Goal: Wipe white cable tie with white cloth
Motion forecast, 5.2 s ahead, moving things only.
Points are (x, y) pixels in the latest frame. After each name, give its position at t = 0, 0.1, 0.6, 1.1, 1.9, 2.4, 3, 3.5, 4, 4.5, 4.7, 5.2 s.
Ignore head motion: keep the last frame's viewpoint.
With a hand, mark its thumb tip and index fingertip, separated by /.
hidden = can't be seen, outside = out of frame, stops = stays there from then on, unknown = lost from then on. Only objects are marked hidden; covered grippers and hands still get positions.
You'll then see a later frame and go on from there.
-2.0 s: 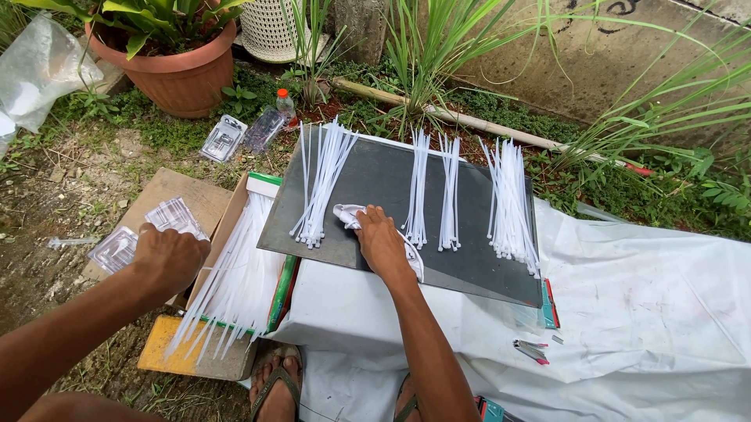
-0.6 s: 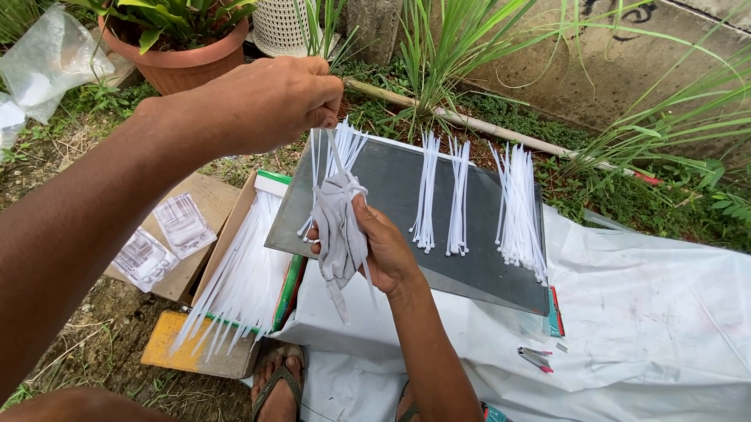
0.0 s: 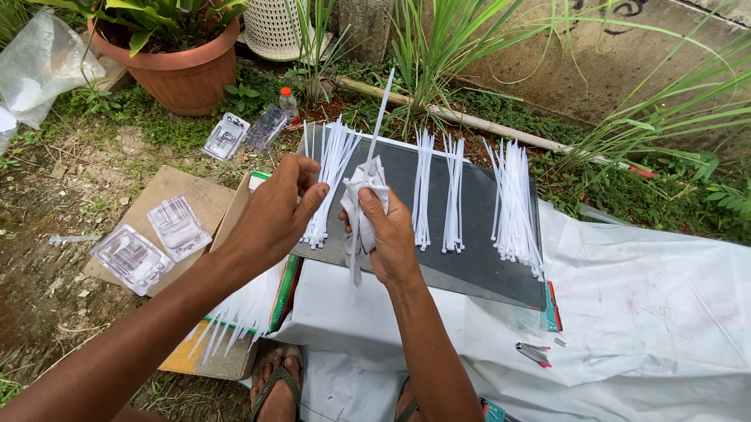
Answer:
white cloth: (364, 205) (373, 206) (388, 209) (313, 255) (357, 208) (393, 203) (329, 237) (434, 152) (359, 215) (349, 210) (427, 162) (393, 203)
white cable tie: (371, 158) (382, 171) (403, 182) (233, 234) (375, 176) (210, 170) (323, 160) (373, 185) (359, 210) (378, 162) (375, 203) (316, 168)
left hand: (322, 187)/(314, 171) (338, 233)/(333, 231) (347, 265)/(352, 269) (321, 256)/(322, 258) (329, 274)/(333, 278) (297, 253)/(304, 257) (327, 267)/(332, 275) (304, 263)/(314, 266) (304, 247)/(313, 248) (323, 262)/(328, 265) (303, 264)/(307, 263) (293, 228)/(292, 229)
right hand: (362, 190)/(354, 188) (374, 187)/(366, 187) (397, 191)/(388, 189) (313, 248)/(308, 242) (367, 189)/(357, 185) (421, 185)/(396, 176) (328, 225)/(329, 232) (468, 135)/(449, 114) (385, 196)/(359, 185) (357, 193)/(348, 193) (454, 137)/(439, 137) (397, 180)/(392, 190)

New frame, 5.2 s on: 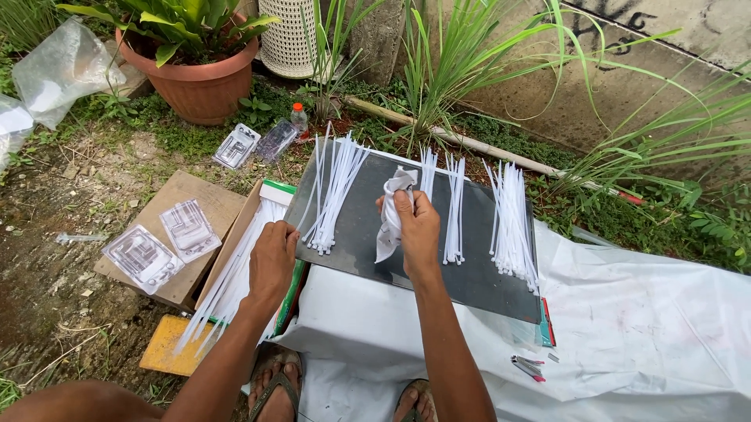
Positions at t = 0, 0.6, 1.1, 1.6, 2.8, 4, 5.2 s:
white cloth: (393, 211) (367, 228) (353, 228) (352, 230) (371, 230) (341, 244) (345, 262)
white cable tie: hidden hidden hidden hidden (353, 224) (352, 258) (350, 262)
left hand: (294, 233)/(293, 234) (275, 232)/(271, 231) (271, 289)/(259, 289) (268, 279)/(263, 281) (315, 288)/(322, 292) (316, 225)/(318, 200) (326, 237)/(324, 241)
right hand: (398, 189)/(393, 198) (365, 212)/(365, 224) (352, 227)/(356, 235) (354, 229)/(356, 237) (390, 207)/(373, 209) (339, 232)/(335, 239) (337, 249)/(339, 260)

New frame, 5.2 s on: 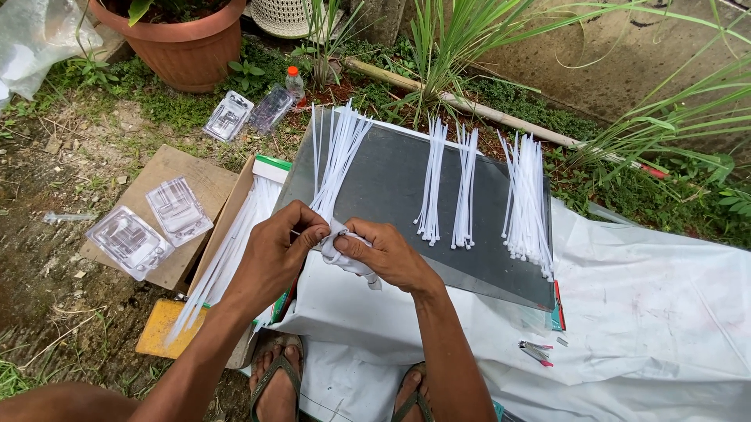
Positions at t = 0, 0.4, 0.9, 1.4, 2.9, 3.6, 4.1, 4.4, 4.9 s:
white cloth: (346, 252) (414, 235) (329, 247) (337, 240) (491, 187) (371, 236) stops
white cable tie: (352, 252) (302, 195) (339, 187) (351, 122) (353, 187) (326, 175) hidden hidden hidden
left hand: (325, 226)/(323, 230) (168, 162)/(161, 167) (310, 239)/(305, 239) (333, 252)/(326, 251) (283, 233)/(282, 233) (298, 225)/(291, 225) (253, 265)/(244, 263) (267, 270)/(258, 273) (241, 269)/(241, 278)
right hand: (337, 239)/(340, 249) (410, 228)/(402, 237) (326, 230)/(317, 235) (329, 226)/(327, 230) (520, 157)/(508, 162) (351, 228)/(353, 224) (350, 227)/(353, 225) (350, 227)/(354, 225) (354, 221)/(357, 225)

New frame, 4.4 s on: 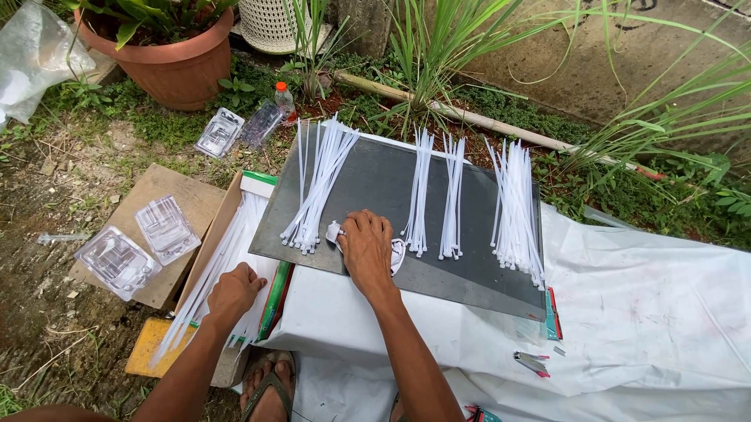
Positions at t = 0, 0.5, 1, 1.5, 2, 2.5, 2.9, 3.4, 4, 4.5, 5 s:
white cloth: (364, 244) (363, 241) (392, 199) (355, 210) (351, 232) (321, 268) (312, 272) (329, 271) (401, 226) (309, 253) (414, 196)
white cable tie: hidden (234, 253) (274, 224) (336, 260) (351, 264) (334, 272) (325, 273) (325, 253) (197, 114) (344, 136) (356, 215)
left hand: (261, 281)/(252, 284) (234, 281)/(234, 290) (269, 275)/(264, 287) (324, 296)/(324, 303) (316, 311)/(313, 319) (284, 236)/(292, 222) (276, 243)/(279, 237) (242, 235)/(243, 230) (129, 215)/(110, 216) (296, 268)/(294, 268) (271, 266)/(266, 265)
right hand: (340, 235)/(344, 234) (344, 230)/(347, 233) (428, 177)/(413, 166) (411, 191)/(362, 170) (353, 206)/(340, 211) (314, 250)/(320, 269) (300, 255)/(304, 269) (309, 260)/(313, 268) (421, 186)/(401, 188) (299, 242)/(294, 238) (445, 168)/(439, 167)

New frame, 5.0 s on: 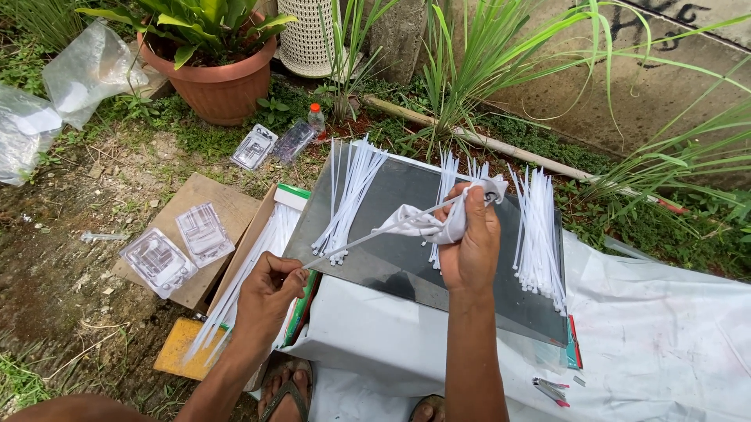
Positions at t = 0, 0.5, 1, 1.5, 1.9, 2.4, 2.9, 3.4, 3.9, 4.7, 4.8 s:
white cloth: (444, 215) (355, 259) (336, 268) (336, 261) (400, 226) (487, 198) (315, 258) (400, 215) (521, 197) (413, 219) (412, 220)
white cable tie: (387, 230) (380, 187) (312, 174) (343, 167) (405, 218) (403, 169) (334, 207) (416, 215) (305, 186) (358, 198) (357, 197)
left hand: (304, 273)/(299, 272) (308, 261)/(311, 257) (320, 271)/(329, 275) (326, 280)/(327, 291) (359, 318)/(356, 325) (338, 286)/(345, 285) (316, 282)/(326, 268) (344, 292)/(345, 299) (285, 240)/(286, 248) (320, 241)/(316, 244) (321, 240)/(317, 243)
right hand: (476, 190)/(469, 189) (352, 250)/(339, 243) (326, 258)/(325, 256) (333, 251)/(330, 255) (418, 199)/(411, 202) (544, 205)/(523, 184) (329, 263)/(324, 241) (411, 209)/(406, 197) (536, 198)/(528, 190) (431, 210)/(421, 204) (429, 211)/(418, 207)

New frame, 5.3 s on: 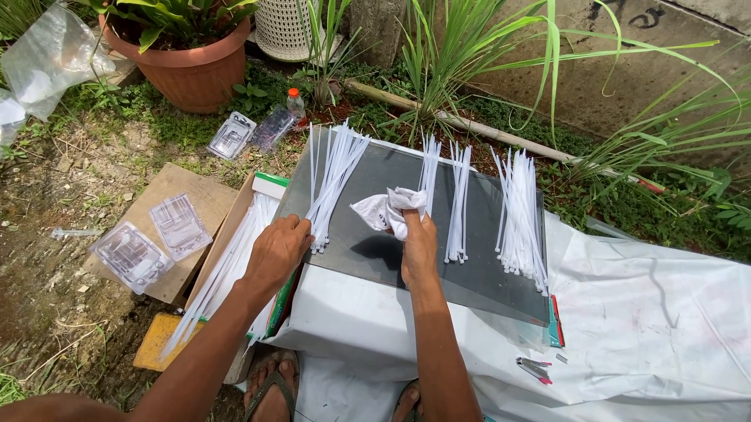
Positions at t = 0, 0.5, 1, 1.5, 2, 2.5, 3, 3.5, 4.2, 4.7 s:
white cloth: (391, 210) (388, 210) (394, 207) (365, 216) (373, 218) (403, 207) (391, 210) (381, 226) (360, 226) (370, 229)
white cable tie: hidden hidden hidden hidden hidden (236, 246) (303, 217) (372, 228) (369, 230) (364, 262)
left hand: (306, 235)/(304, 240) (306, 238)/(302, 239) (253, 237)/(244, 240) (259, 291)/(252, 292) (264, 285)/(257, 290) (223, 267)/(214, 268) (287, 265)/(285, 276) (334, 297)/(325, 304) (342, 300)/(334, 307) (348, 317)/(343, 320)
right hand: (409, 199)/(399, 194) (406, 198)/(393, 195) (414, 199)/(400, 197) (378, 217)/(374, 211) (385, 221)/(379, 210) (420, 209)/(412, 199) (409, 216)/(391, 204) (381, 220)/(380, 205) (365, 217)/(349, 219) (369, 227)/(362, 218)

